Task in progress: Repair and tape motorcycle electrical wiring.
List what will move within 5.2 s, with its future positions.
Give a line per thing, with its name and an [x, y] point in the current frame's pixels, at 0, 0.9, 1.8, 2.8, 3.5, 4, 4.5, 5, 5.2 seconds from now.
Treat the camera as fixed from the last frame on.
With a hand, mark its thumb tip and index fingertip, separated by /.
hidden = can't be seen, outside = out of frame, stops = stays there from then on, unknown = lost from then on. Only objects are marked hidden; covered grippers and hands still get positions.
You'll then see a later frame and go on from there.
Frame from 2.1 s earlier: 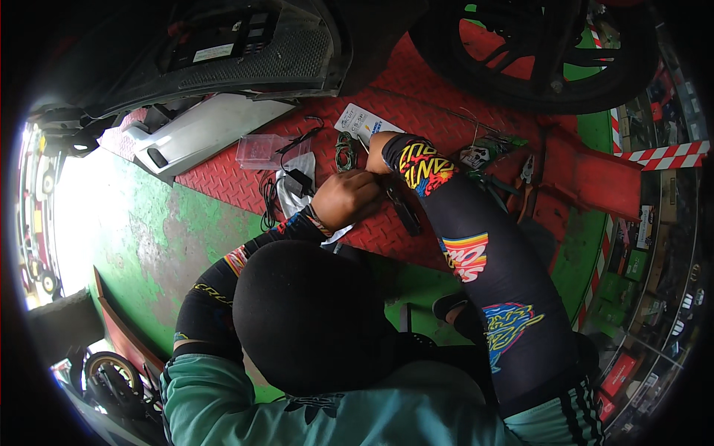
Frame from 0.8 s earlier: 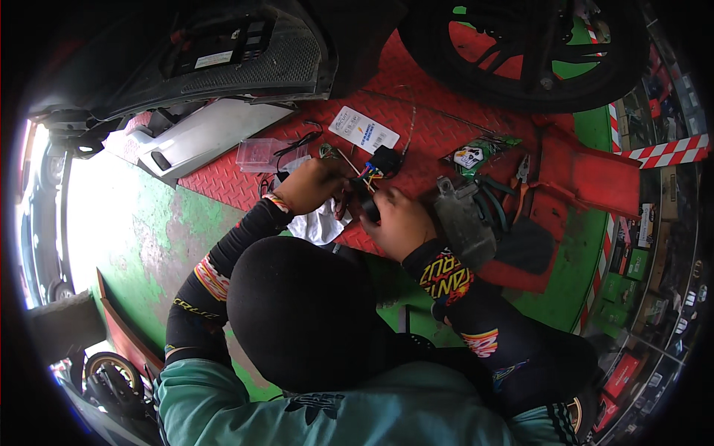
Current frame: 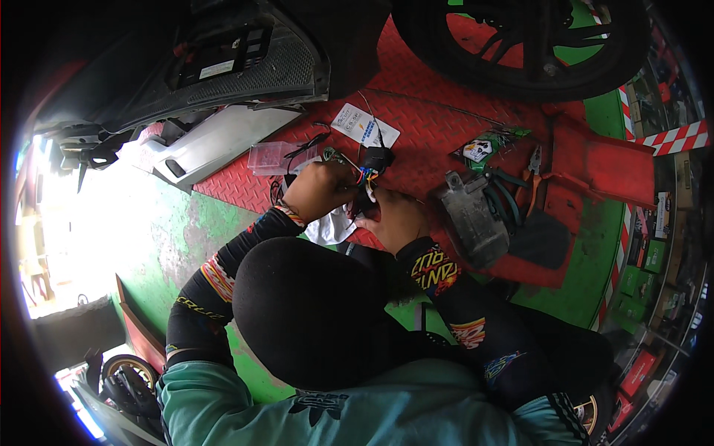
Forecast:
roll of black electrical tape: [364, 202] hidden hidden [353, 164] [371, 189] [366, 193] [363, 201] [368, 208] [371, 193]
wiring harness with black relay: [366, 175] [370, 185] [373, 192] [371, 190] [353, 190] [363, 174] stops
left hand: [352, 194]/[351, 184] [359, 195]/[358, 189] [359, 201]/[358, 195] [357, 203]/[353, 199] [346, 188]/[343, 182] [351, 182]/[349, 181] [353, 182]/[353, 179] [356, 196]/[355, 187] [354, 198]/[354, 189]
right hand: [362, 218]/[376, 195] [355, 171]/[346, 173] [362, 181]/[350, 179] [357, 182]/[359, 165] [375, 196]/[355, 168] [370, 207]/[368, 173] [363, 220]/[374, 194] [359, 217]/[367, 199] [370, 192]/[373, 177]

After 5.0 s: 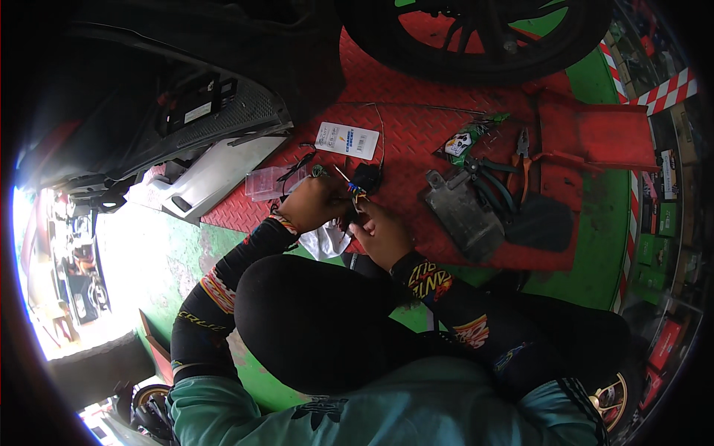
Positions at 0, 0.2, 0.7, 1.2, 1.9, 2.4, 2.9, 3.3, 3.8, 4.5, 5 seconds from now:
roll of black electrical tape: [361, 217] [360, 203] [352, 197] [345, 192] [355, 180] [364, 200] [356, 220] [356, 221] [361, 194] hidden hidden
wiring harness with black relay: [356, 191] [352, 188] [357, 208] [355, 201] [343, 200] [340, 196] [350, 196] [351, 198] [349, 196] [348, 209] [346, 207]
left hand: [347, 208]/[346, 199] [345, 210]/[344, 202] [348, 224]/[348, 213] [341, 215]/[346, 209] [337, 206]/[332, 204] [333, 202]/[331, 197] [341, 198]/[350, 196] [345, 206]/[343, 208] [348, 213]/[345, 211] [340, 228]/[343, 224] [341, 225]/[343, 220]
right hand: [353, 227]/[359, 209] [358, 203]/[359, 187] [337, 201]/[354, 199] [345, 190]/[356, 193] [358, 185]/[363, 175] [370, 207]/[378, 191] [357, 236]/[370, 221] [357, 239]/[369, 221] [361, 215]/[361, 195] [336, 203]/[341, 181] [343, 196]/[348, 183]

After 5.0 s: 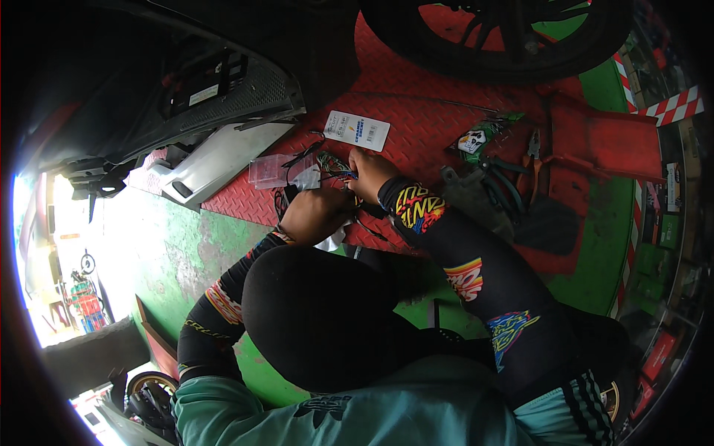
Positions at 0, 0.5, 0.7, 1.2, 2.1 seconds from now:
right hand: [349, 188]/[355, 174] [360, 195]/[345, 182] [366, 198]/[344, 185] [369, 202]/[348, 193] [367, 214]/[362, 189]

